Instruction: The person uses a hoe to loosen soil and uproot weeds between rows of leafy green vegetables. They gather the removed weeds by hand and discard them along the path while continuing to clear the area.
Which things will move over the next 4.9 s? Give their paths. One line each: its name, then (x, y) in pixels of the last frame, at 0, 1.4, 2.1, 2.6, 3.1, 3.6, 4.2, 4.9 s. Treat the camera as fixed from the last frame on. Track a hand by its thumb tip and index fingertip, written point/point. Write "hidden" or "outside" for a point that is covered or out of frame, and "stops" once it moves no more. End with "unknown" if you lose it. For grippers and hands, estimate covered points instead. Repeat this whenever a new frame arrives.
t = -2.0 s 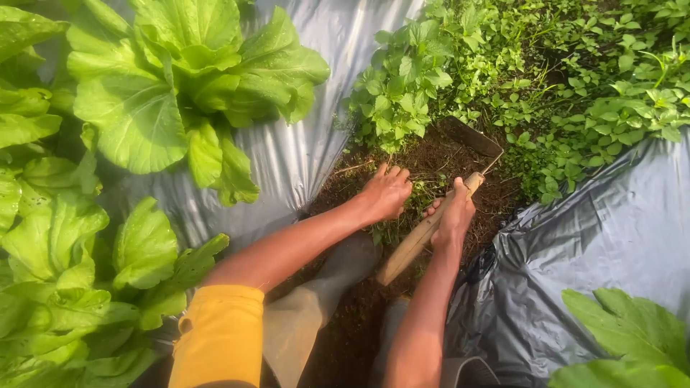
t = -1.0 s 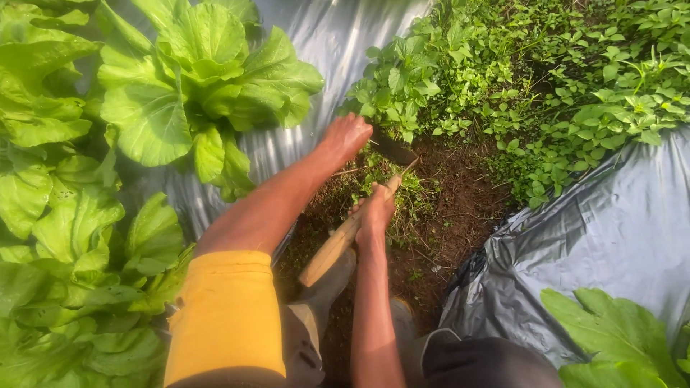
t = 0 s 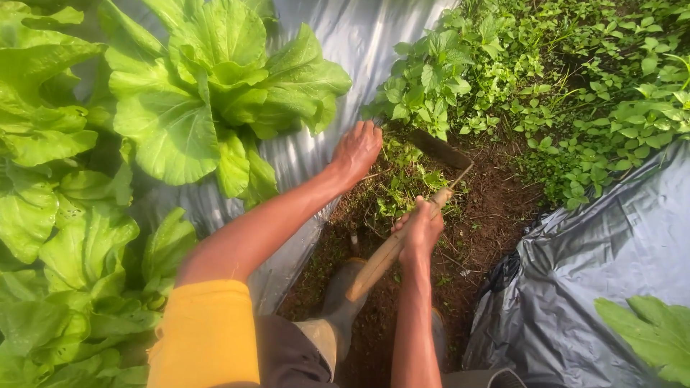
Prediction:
wooden-handled hand hoe: (423, 216) (413, 209) (419, 204) (439, 211) (467, 222) (465, 220) (445, 218) (486, 233)
bunch of uprooted weeds: (408, 183) (408, 183) (408, 183) (408, 183) (408, 183) (408, 183) (408, 183) (424, 195)
left hand: (368, 139)/(370, 141) (375, 148)/(375, 156) (373, 155)/(370, 162) (388, 185)/(378, 201) (422, 182)/(425, 164) (396, 155)/(398, 155) (397, 170)/(391, 180) (408, 254)/(459, 218)
right hand: (420, 200)/(416, 205) (408, 194)/(405, 203) (411, 193)/(407, 203) (435, 195)/(432, 205) (463, 205)/(460, 213) (460, 205)/(459, 213) (442, 200)/(440, 208) (483, 217)/(482, 225)

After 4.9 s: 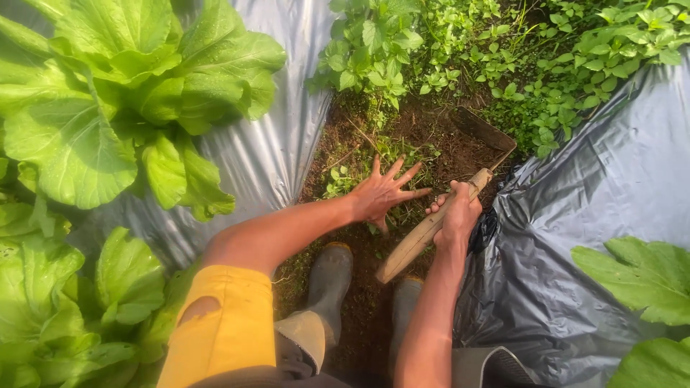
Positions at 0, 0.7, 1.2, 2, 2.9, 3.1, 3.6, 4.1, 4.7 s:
wooden-handled hand hoe: (457, 200) (460, 209) (448, 204) (435, 205) (427, 206) (426, 204) (423, 204) (550, 303) hidden
bunch of uprooted weeds: (386, 172) (389, 161) (396, 166) (406, 155) (406, 154) (402, 153) (426, 140) outside hidden
left hand: (383, 234)/(429, 189) (401, 155)/(410, 151) (395, 215)/(389, 157) (370, 189)/(386, 157) (404, 200)/(380, 149) (396, 203)/(370, 154) (405, 177)/(388, 129) unknown
right hand: (452, 184)/(452, 192) (460, 189)/(458, 199) (450, 187)/(448, 195) (435, 185)/(430, 195) (429, 195)/(423, 202) (425, 193)/(419, 201) (432, 192)/(425, 198) (629, 231)/(584, 248) unknown

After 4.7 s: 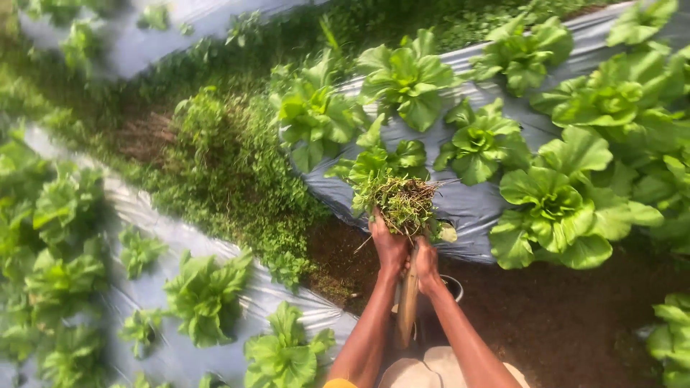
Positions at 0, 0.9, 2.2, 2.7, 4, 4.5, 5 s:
wooden-handled hand hoe: (412, 267) outside outside outside outside outside outside
bunch of uprooted weeds: (401, 200) outside outside outside hidden hidden hidden
left hand: (393, 242)/(375, 205) outside outside outside outside outside outside
right hand: (422, 238)/(410, 250) outside outside outside outside outside outside

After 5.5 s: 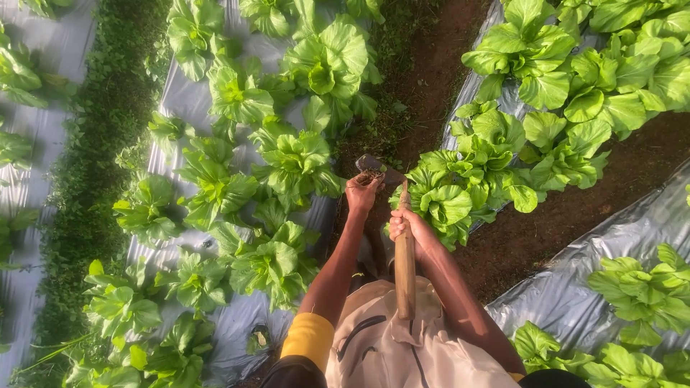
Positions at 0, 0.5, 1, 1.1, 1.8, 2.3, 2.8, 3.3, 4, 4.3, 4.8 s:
wooden-handled hand hoe: (403, 222) (416, 219) (418, 207) (415, 203) (401, 197) (395, 205) (408, 210) (412, 210) (404, 207) (404, 207) (406, 184)
left hand: (381, 179)/(378, 176) (370, 166)/(367, 167) (379, 133)/(349, 131) (360, 113)/(350, 131) (329, 153)/(338, 147) (375, 163)/(369, 166) (357, 151)/(349, 153) (352, 158)/(348, 161) (363, 164)/(360, 165) (340, 158)/(367, 156) (343, 198)/(343, 193)
right hand: (391, 213)/(398, 215) (404, 210)/(409, 212) (406, 201)/(413, 202) (403, 197)/(410, 199) (388, 188)/(395, 189) (381, 198)/(388, 198) (395, 205)/(402, 204) (397, 204)/(405, 203) (391, 200)/(397, 199) (390, 200)/(396, 199) (394, 177)/(401, 178)

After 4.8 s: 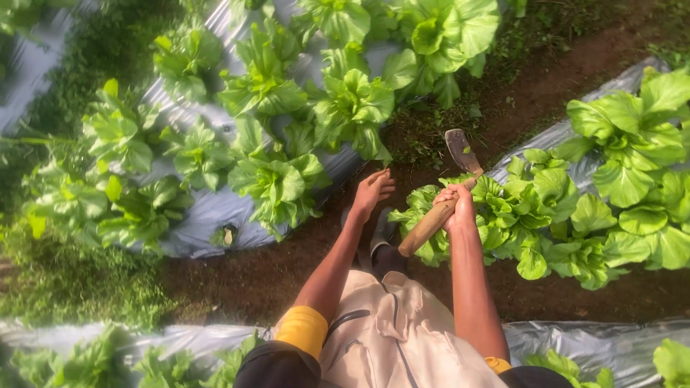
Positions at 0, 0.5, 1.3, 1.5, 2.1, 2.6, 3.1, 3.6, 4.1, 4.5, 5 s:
wooden-handled hand hoe: (453, 198) (363, 215) (202, 349) (191, 353) (133, 328) (122, 314) (143, 299) (229, 280) (209, 269) (207, 266) (200, 265)
left hand: (387, 174)/(388, 169) (281, 289)/(279, 290) (181, 366)/(187, 360) (174, 365)/(176, 365) (137, 364)/(140, 365) (150, 364)/(149, 364) (141, 353)/(139, 352) (159, 320)/(156, 319) (200, 294)/(195, 294) (209, 297)/(209, 297) (188, 285)/(180, 284)
right hand: (447, 185)/(452, 190) (352, 211)/(359, 212) (196, 359)/(203, 355) (188, 365)/(196, 360) (130, 340)/(137, 335) (119, 320)/(123, 316) (138, 303)/(145, 300) (222, 285)/(228, 278) (208, 273)/(210, 273) (205, 269)/(206, 269) (198, 268)/(200, 268)

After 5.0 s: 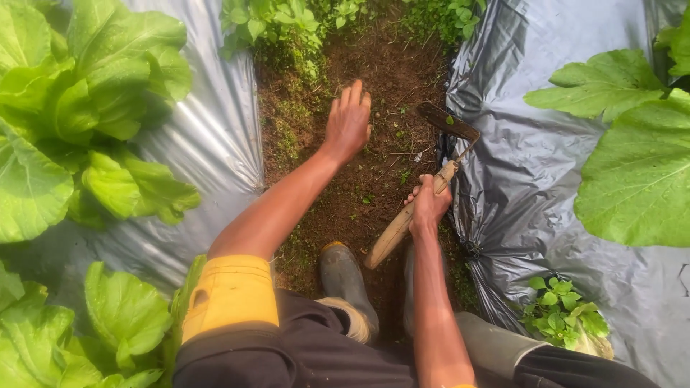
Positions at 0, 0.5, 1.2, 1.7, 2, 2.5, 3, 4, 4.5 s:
wooden-handled hand hoe: (434, 185) (436, 186) (429, 189) (404, 196) (391, 189) (416, 187) (386, 147) (408, 163) (405, 174)
left hand: (364, 124)/(366, 99) (404, 141)/(403, 142) (385, 141)/(390, 142) (312, 103)/(318, 103) (330, 99)/(347, 77) (352, 159)/(362, 143) (330, 132)/(325, 133) (350, 128)/(349, 130) (316, 110)/(319, 99)
right hand: (423, 177)/(422, 182) (426, 178)/(426, 184) (420, 178)/(419, 183) (393, 187)/(394, 193) (382, 182)/(385, 186) (405, 178)/(404, 183) (380, 139)/(382, 144) (393, 163)/(395, 167) (391, 164)/(391, 170)

